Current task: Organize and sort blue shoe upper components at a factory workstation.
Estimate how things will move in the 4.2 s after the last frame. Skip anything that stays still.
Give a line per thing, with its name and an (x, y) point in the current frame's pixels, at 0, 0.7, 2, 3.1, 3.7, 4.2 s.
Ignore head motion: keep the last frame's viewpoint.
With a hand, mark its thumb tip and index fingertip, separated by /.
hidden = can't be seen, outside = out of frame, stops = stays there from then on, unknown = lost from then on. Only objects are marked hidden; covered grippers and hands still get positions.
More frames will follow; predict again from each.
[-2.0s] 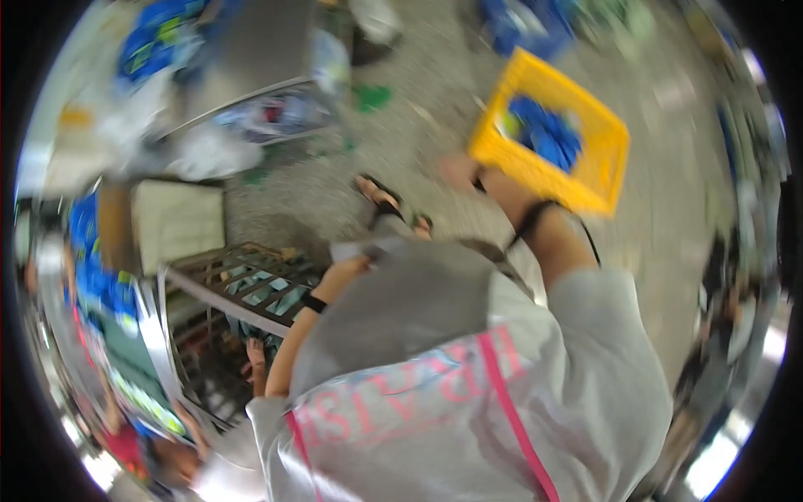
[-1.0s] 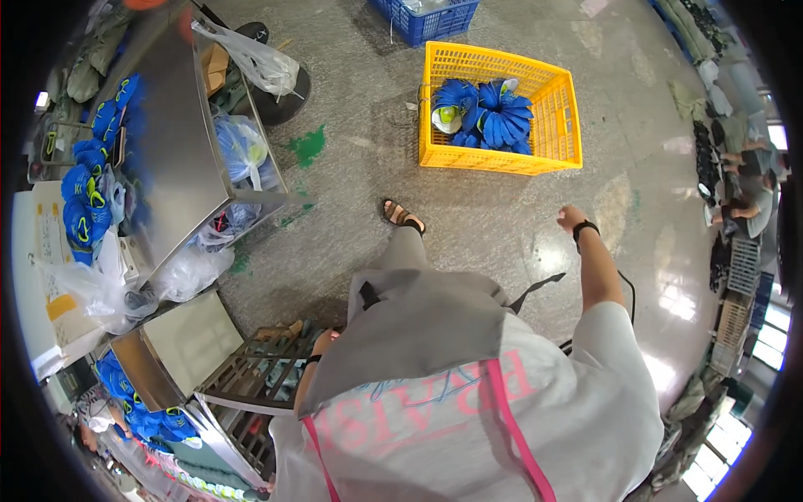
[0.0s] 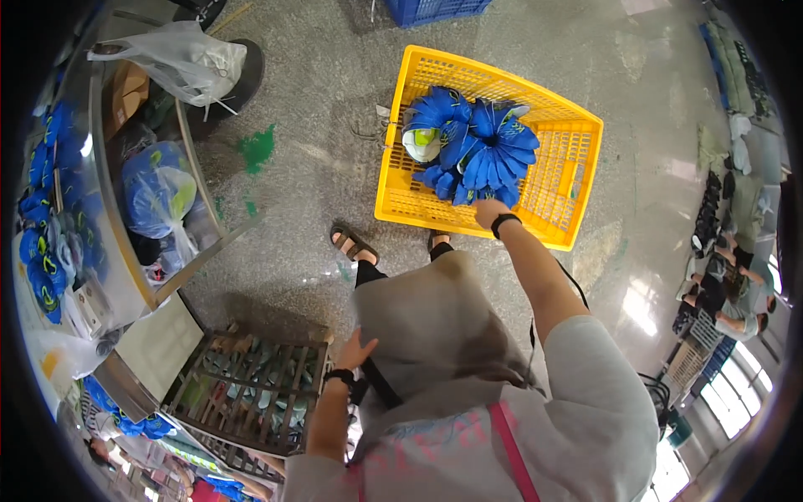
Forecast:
strung bundle of blue shoe uppers: (483, 142) (480, 139) (104, 324) (98, 319) (79, 305) (90, 286)
left hand: (377, 342)/(358, 329) (383, 309)/(377, 300) (214, 331)/(186, 262) (128, 342)/(145, 354) (112, 289)/(103, 292) (126, 259)/(109, 260)
right hand: (479, 209)/(475, 208) (454, 166)/(449, 159) unknown

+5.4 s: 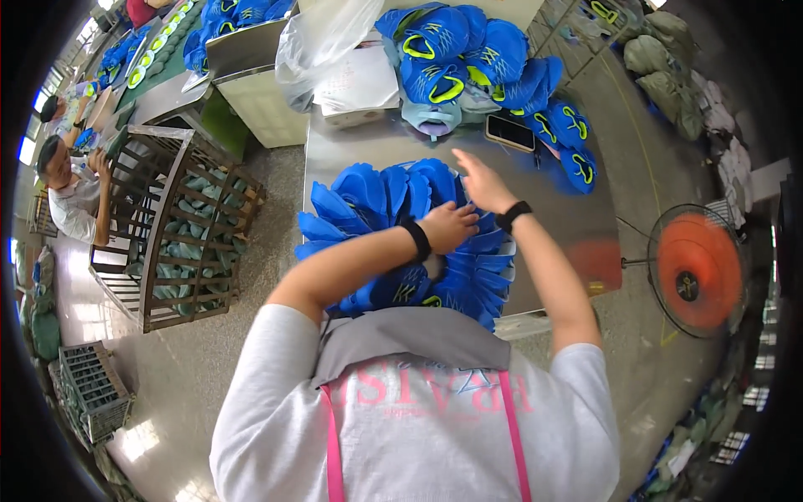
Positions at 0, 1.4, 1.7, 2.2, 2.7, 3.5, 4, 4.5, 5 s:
strung bundle of blue shoe uppers: (404, 238) (413, 239) (424, 242) (438, 239) (430, 241) (411, 253) (410, 247) (419, 235) (411, 238)
black cord: hidden (441, 236) (454, 243) (453, 246) (452, 250) (426, 248) (403, 237) hidden hidden
left hand: (456, 239)/(471, 225) (405, 241)/(393, 240) (429, 236)/(430, 229) (469, 261)/(466, 252) (418, 253)/(429, 257) (361, 278)/(380, 259) (368, 264)/(380, 245) (454, 264)/(457, 251) (424, 213)/(418, 210)
right hand: (462, 181)/(456, 155) (462, 259)/(460, 253) (473, 258)/(475, 254) (484, 280)/(487, 279) (478, 278)/(483, 245) (466, 252)/(469, 253) (451, 262)/(464, 262) (452, 269)/(452, 262) (479, 236)/(486, 205)

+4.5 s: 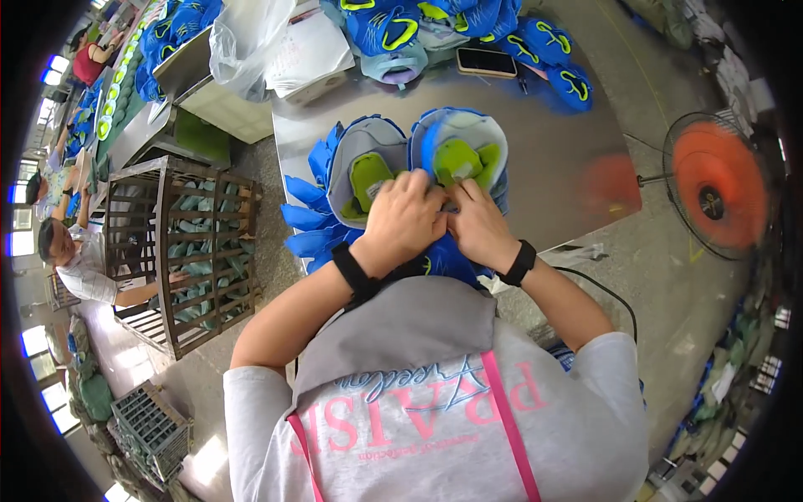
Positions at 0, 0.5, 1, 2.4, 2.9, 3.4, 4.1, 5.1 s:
strung bundle of blue shoe uppers: (399, 195) (399, 198) (409, 200) (391, 214) (390, 193) (365, 209) (368, 206) (404, 184)
left hand: (444, 218)/(444, 203) (406, 167)/(400, 166) (416, 198)/(405, 200) (364, 206)/(364, 188) (369, 189)/(377, 186) (355, 198)/(356, 169) (321, 215)/(323, 216) (375, 173)/(367, 166)
right hand: (445, 223)/(444, 215) (473, 178)/(472, 143) (468, 218)/(466, 207) (482, 250)/(479, 235) (461, 223)/(461, 217) (362, 157)/(358, 155) (390, 143)/(403, 152) (438, 180)/(444, 190)

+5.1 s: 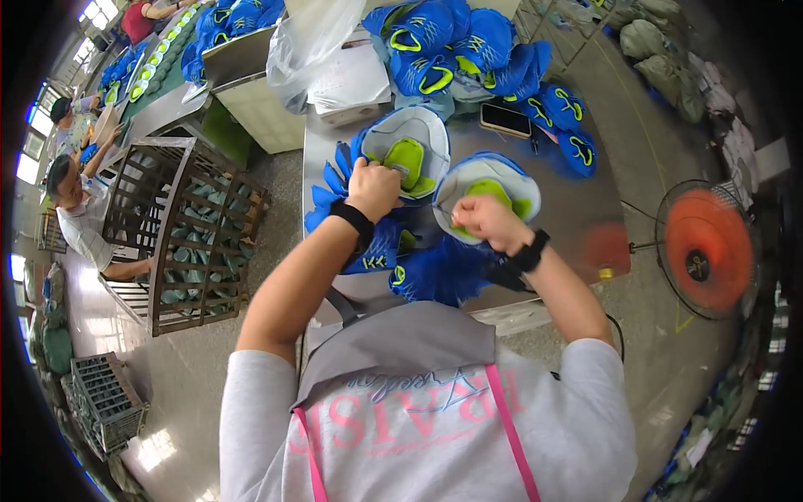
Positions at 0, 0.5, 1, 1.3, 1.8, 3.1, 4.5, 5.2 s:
strung bundle of blue shoe uppers: (420, 213) (445, 222) (421, 221) (419, 219) (418, 217) (398, 210) (416, 209) (366, 218)
black cord: (420, 206) (464, 209) (438, 205) (406, 200) (407, 196) (443, 186) (409, 136) (443, 168)
left hand: (395, 198)/(390, 191) (428, 207)/(415, 207) (399, 220)/(396, 220) (398, 208)/(392, 205) (390, 191)/(394, 199) (406, 218)/(387, 219) (401, 147)/(403, 140) (385, 178)/(391, 164)
right hand: (452, 213)/(455, 224) (485, 212)/(484, 221) (461, 196)/(464, 199) (416, 206)/(418, 203) (422, 208)/(427, 200) (497, 177)/(492, 183) (385, 168)/(381, 163) (382, 205)/(367, 179)

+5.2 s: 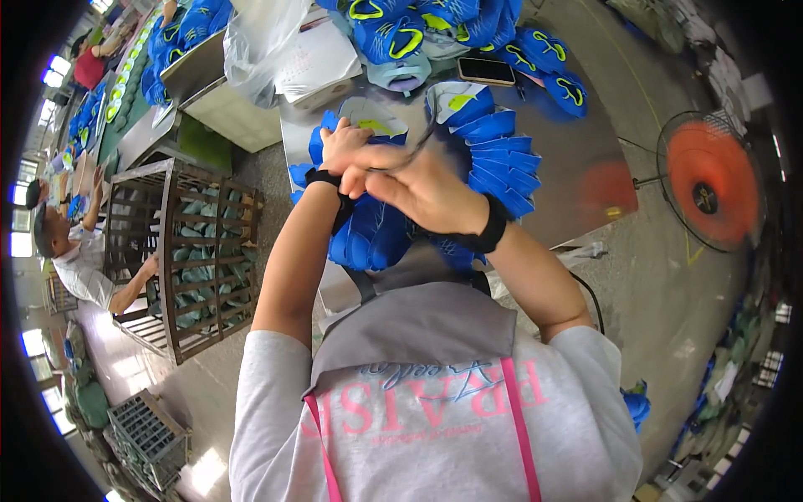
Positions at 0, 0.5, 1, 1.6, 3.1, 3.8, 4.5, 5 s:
strung bundle of blue shoe uppers: (358, 201) (357, 200) (345, 180) (366, 174) stops
stack of blue shoe uppers: (496, 157) (500, 169) (538, 153) (538, 164) (138, 264) (139, 68) outside (211, 15)
black cord: (424, 136) (455, 196) (466, 220) hidden hidden hidden hidden hidden
left hand: (369, 155)/(372, 140) (418, 124)/(390, 76) (441, 229)/(435, 218) (489, 106)/(455, 83) (139, 279)/(136, 271) (127, 84)/(124, 90) outside (199, 9)/(203, 1)
right hand: (366, 190)/(345, 165) (488, 253)/(478, 214) (544, 229)/(528, 204) (535, 242)/(571, 233) (173, 315)/(138, 286) (144, 93)/(144, 52) outside (208, 0)/outside

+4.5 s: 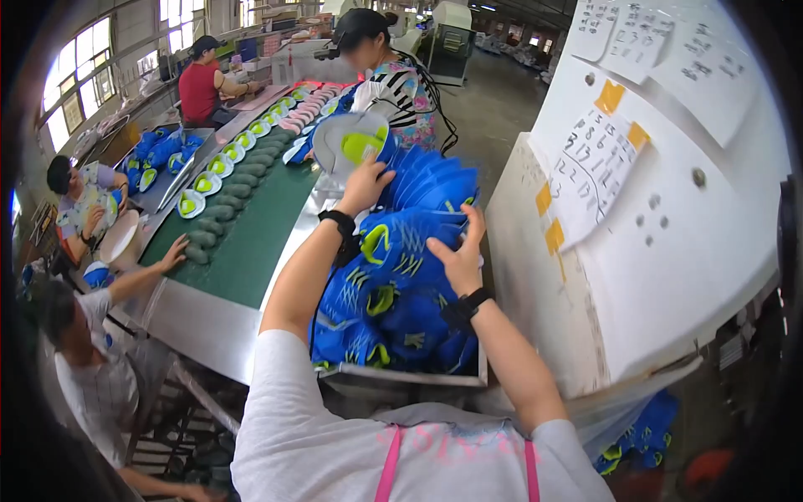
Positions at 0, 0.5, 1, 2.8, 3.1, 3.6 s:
stack of blue shoe uppers: (414, 201) (406, 240) (402, 233) stops
left hand: (393, 177)/(385, 175) (391, 210)/(400, 198) (428, 157)/(433, 150) outside outside unknown
right hand: (430, 244)/(465, 208) (436, 244)/(461, 228) (474, 448)/(497, 417) outside outside unknown

